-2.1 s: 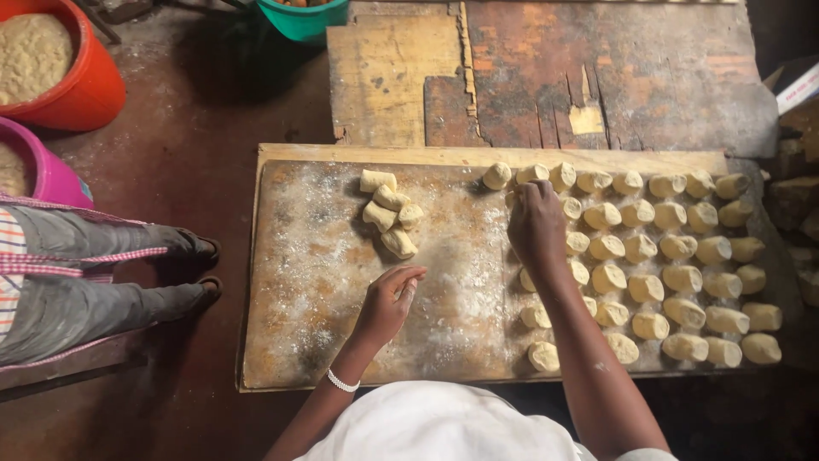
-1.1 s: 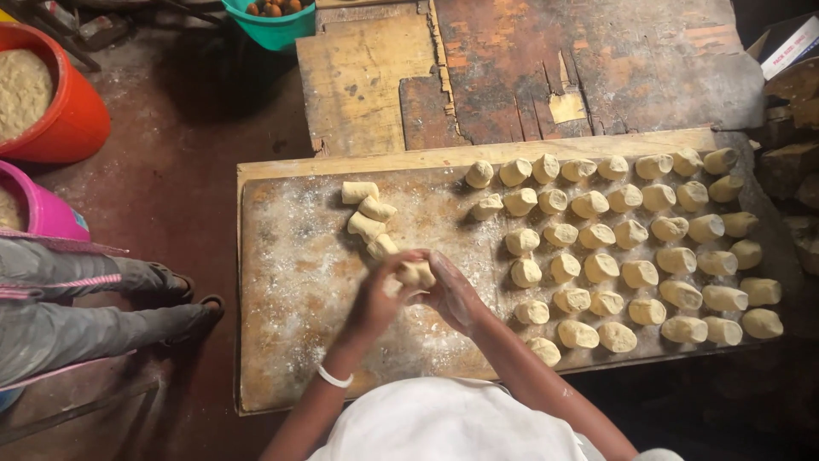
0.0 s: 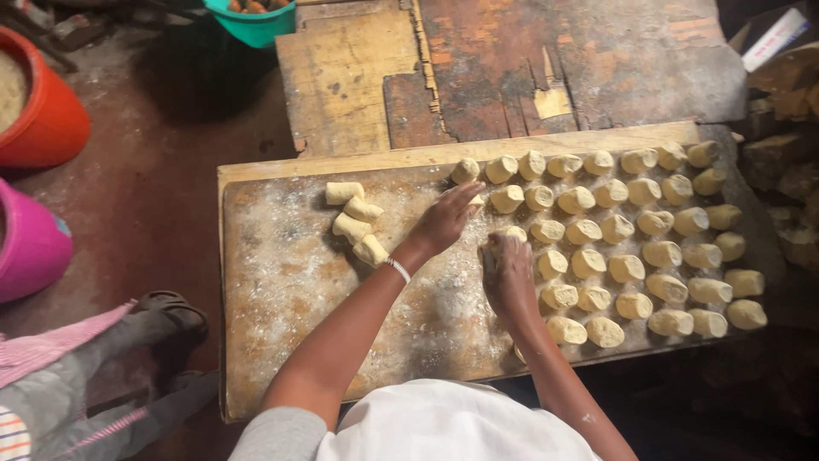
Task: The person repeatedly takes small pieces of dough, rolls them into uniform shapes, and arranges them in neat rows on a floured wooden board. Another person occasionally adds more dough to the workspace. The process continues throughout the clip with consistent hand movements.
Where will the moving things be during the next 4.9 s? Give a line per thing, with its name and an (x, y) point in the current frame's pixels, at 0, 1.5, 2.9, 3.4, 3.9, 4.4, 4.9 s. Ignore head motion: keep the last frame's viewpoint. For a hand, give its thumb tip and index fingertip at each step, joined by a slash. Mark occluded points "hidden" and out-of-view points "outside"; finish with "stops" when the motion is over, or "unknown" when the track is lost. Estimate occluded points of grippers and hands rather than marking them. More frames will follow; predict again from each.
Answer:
pale dough piece: (490, 246) (471, 240) stops
pale dough piece: (371, 251) (471, 265) (471, 284) stops
pale dough piece: (351, 228) (351, 228) (486, 306) (482, 315) stops
pale dough piece: (362, 209) (362, 209) (371, 267) (417, 359) (518, 357) (480, 349) (479, 366)
pale dough piece: (344, 192) (344, 192) (344, 192) (344, 192) (344, 192) (344, 192) (369, 241)
left hand: (471, 209)/(482, 187) (376, 270)/(372, 253) (380, 284)/(363, 255) (411, 378)/(420, 347) (432, 388)/(438, 370) (400, 326)/(401, 310) (364, 249)/(362, 236)
right hand: (484, 251)/(492, 240) (475, 266)/(479, 266) (466, 306)/(478, 314) (432, 368)/(439, 350) (498, 363)/(505, 365) (459, 357)/(473, 343) (451, 387)/(458, 368)

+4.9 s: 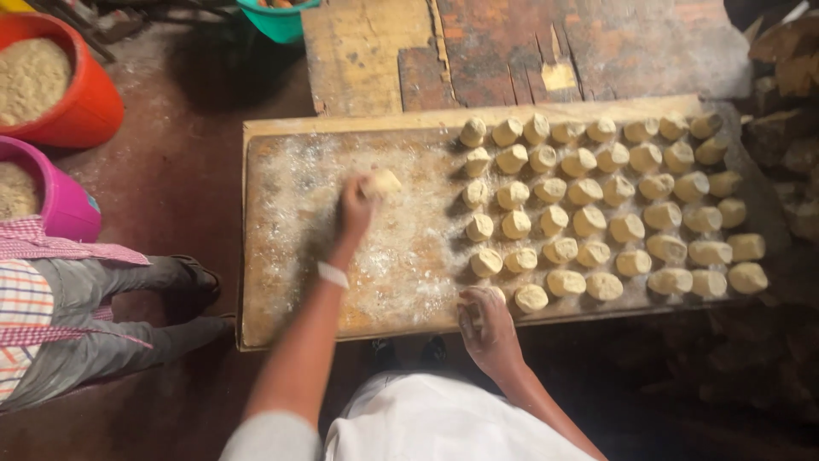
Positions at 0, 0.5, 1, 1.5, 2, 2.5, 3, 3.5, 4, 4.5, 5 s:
pale dough piece: (486, 297) (494, 289) (502, 282) stops
pale dough piece: (381, 184) (436, 207) (437, 120) (434, 114) (444, 118) stops
pale dough piece: hidden hidden hidden hidden hidden hidden hidden hidden hidden (459, 204) (458, 148)
pale dough piece: hidden hidden hidden hidden hidden hidden hidden (465, 199) (465, 199) (463, 194) (446, 225)
left hand: (377, 188)/(375, 177) (361, 257)/(368, 250) (340, 237)/(346, 234) (329, 229)/(337, 226) (333, 248)/(333, 236) (360, 254)/(340, 234) (367, 269)/(360, 253) (388, 229)/(378, 185) (410, 218)/(424, 184) (434, 198)/(448, 170) (432, 232)/(440, 214)
right hand: (459, 307)/(466, 290) (427, 213)/(442, 199) (427, 115)/(439, 109) (424, 110)/(433, 109) (455, 86)/(475, 69) (544, 215)/(542, 211) (459, 216)/(460, 195) (416, 238)/(431, 204) (446, 264)/(451, 232) (482, 200)/(462, 194) (469, 149)/(475, 150)

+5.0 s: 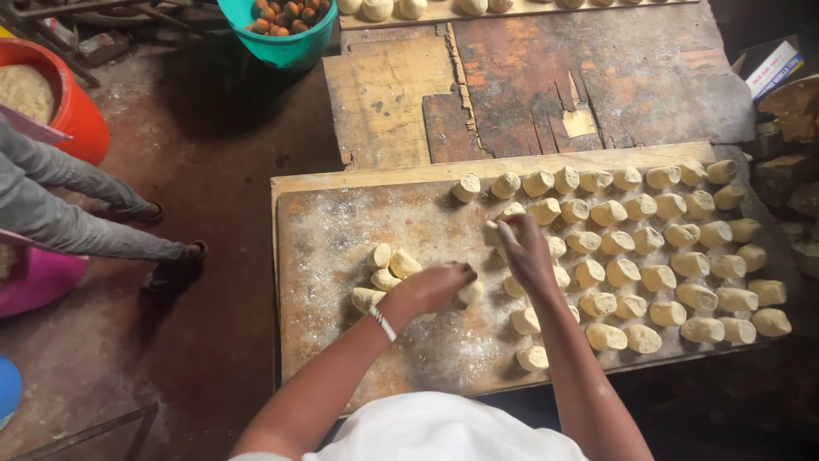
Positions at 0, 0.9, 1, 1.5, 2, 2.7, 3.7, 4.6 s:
pale dough piece: (495, 230) (475, 211) stops
pale dough piece: (470, 291) (438, 289) (444, 298) (485, 244) (479, 247) stops
pale dough piece: hidden hidden hidden (424, 280) (424, 280) (421, 277) (451, 312) (484, 289)
pale dough piece: hidden hidden hidden hidden hidden hidden (406, 258) (398, 279)
left hand: (463, 306)/(468, 284) (440, 290)/(443, 277) (438, 300)/(442, 287) (390, 280)/(393, 272) (424, 269)/(427, 250) (412, 285)/(413, 272) (412, 279)/(415, 260) (398, 281)/(406, 263)
right hand: (501, 225)/(505, 224) (447, 285)/(440, 278) (451, 286)/(444, 284) (476, 244)/(481, 235) (421, 300)/(438, 285) (412, 310)/(438, 280) (455, 319)/(452, 295) (441, 302)/(446, 280)

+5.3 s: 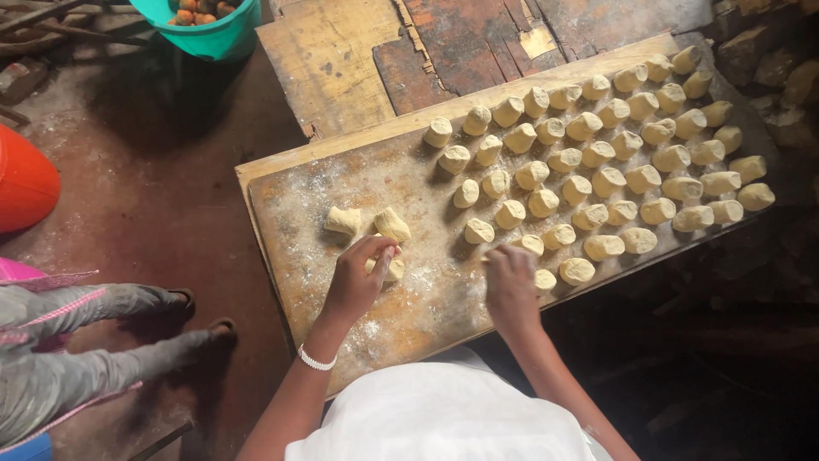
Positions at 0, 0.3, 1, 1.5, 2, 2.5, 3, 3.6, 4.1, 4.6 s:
pale dough piece: (392, 227) (398, 226) (441, 276) (485, 317) (501, 296) (492, 305) (502, 298) stops
pale dough piece: hidden hidden (389, 245) (389, 245) (403, 251) (404, 248) (436, 226) (394, 138) (404, 142) (404, 142)
pale dough piece: (343, 220) (343, 220) (343, 220) (343, 220) (343, 220) (343, 220) (343, 220) (333, 214) (369, 214) (420, 159)
left hand: (391, 252)/(395, 246) (401, 219)/(388, 202) (439, 297)/(443, 266) (465, 334)/(467, 308) (422, 281)/(414, 264) (413, 260)/(396, 240) (382, 284)/(373, 255) (338, 233)/(335, 201) (366, 243)/(366, 212) (367, 291)/(367, 245)
right hand: (487, 269)/(486, 257) (472, 273)/(479, 254) (463, 273)/(435, 267) (497, 309)/(497, 307) (493, 306)/(505, 291) (490, 321)/(498, 299) (422, 226)/(425, 210) (389, 143)/(386, 125) (370, 217)/(375, 212) (416, 157)/(422, 153)

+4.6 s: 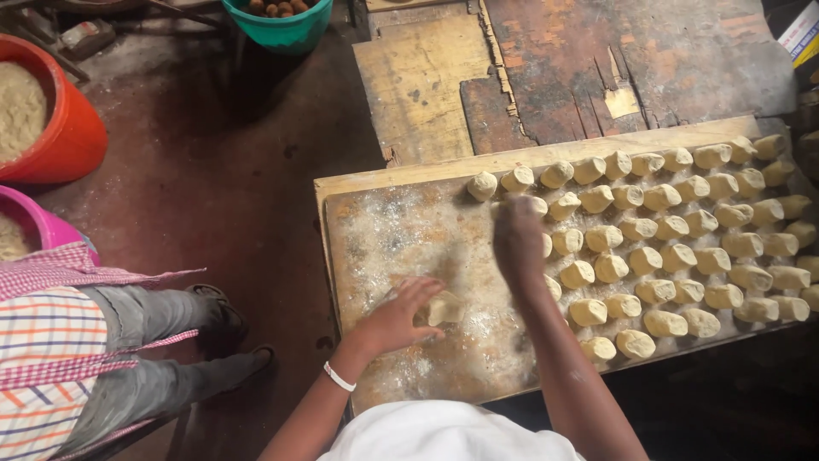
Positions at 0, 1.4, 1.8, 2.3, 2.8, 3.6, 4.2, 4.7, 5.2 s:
pale dough piece: (503, 211) (493, 218) (500, 218) (489, 220) stops
pale dough piece: hidden (503, 279) (523, 285) (489, 249) stops
pale dough piece: (439, 310) (441, 267) (491, 222) (446, 235) (471, 317) (504, 296) (501, 290) (482, 279) (507, 307)
pale dough piece: hidden hidden hidden hidden hidden (499, 284) (499, 284) (519, 315) (538, 344)
left hand: (436, 337)/(437, 288) (464, 271)/(453, 260) (508, 227)/(502, 206) (468, 235)/(460, 217) (456, 307)/(475, 298) (460, 321)/(446, 288) (460, 308)/(470, 265) (407, 359)/(425, 329) (446, 355)/(433, 321)
right hand: (498, 208)/(503, 204) (490, 286)/(501, 271) (525, 269)/(527, 271) (481, 240)/(498, 238) (460, 330)/(478, 297) (486, 301)/(508, 286) (495, 320)/(511, 272) (482, 287)/(476, 278) (532, 345)/(537, 328)

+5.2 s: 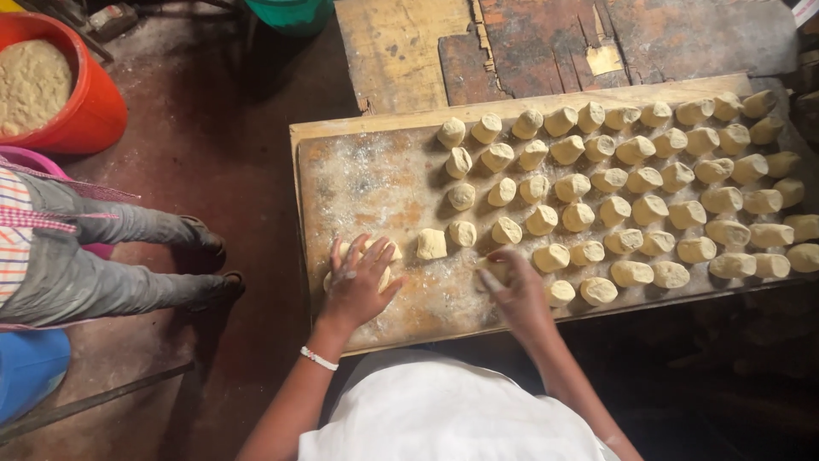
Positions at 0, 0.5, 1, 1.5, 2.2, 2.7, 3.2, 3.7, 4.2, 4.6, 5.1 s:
pale dough piece: (493, 271) (463, 262) (465, 259) (473, 274) (471, 266) stops
pale dough piece: (431, 243) (436, 250) (440, 255) (444, 260) (469, 320) (469, 306) (475, 305) stops
pale dough piece: hidden (377, 281) (377, 281) (377, 281) (377, 281) (376, 280) (441, 278) (403, 204) (398, 124) (380, 117) (380, 117)
pale dough piece: (386, 251) (386, 259) (386, 259) (386, 259) (386, 259) (386, 259) (386, 259) (360, 271) (330, 256) (337, 248) (355, 244)
pale dough piece: (351, 250) (358, 265) (358, 265) (358, 265) (358, 265) (358, 265) (364, 263) hidden hidden hidden hidden
pale dough piece: (333, 280) (347, 295) (347, 295) (347, 295) (347, 295) (347, 295) hidden hidden hidden hidden hidden
left hand: (402, 280)/(391, 248) (463, 255)/(461, 226) (467, 244)/(477, 227) (432, 275)/(444, 244) (463, 342)/(468, 303) (415, 305)/(414, 284) (392, 300)/(393, 277) (374, 290)/(376, 261) (368, 288)/(361, 235) (357, 286)/(363, 237) (349, 276)/(355, 238)
right hand: (485, 270)/(492, 255) (459, 274)/(464, 256) (461, 275)/(469, 252) (476, 297)/(495, 274) (467, 330)/(474, 308) (463, 308)/(471, 296) (438, 292)/(440, 272) (414, 213)/(414, 193) (391, 120)/(397, 114) (388, 141)/(401, 120) (376, 265)/(386, 243)

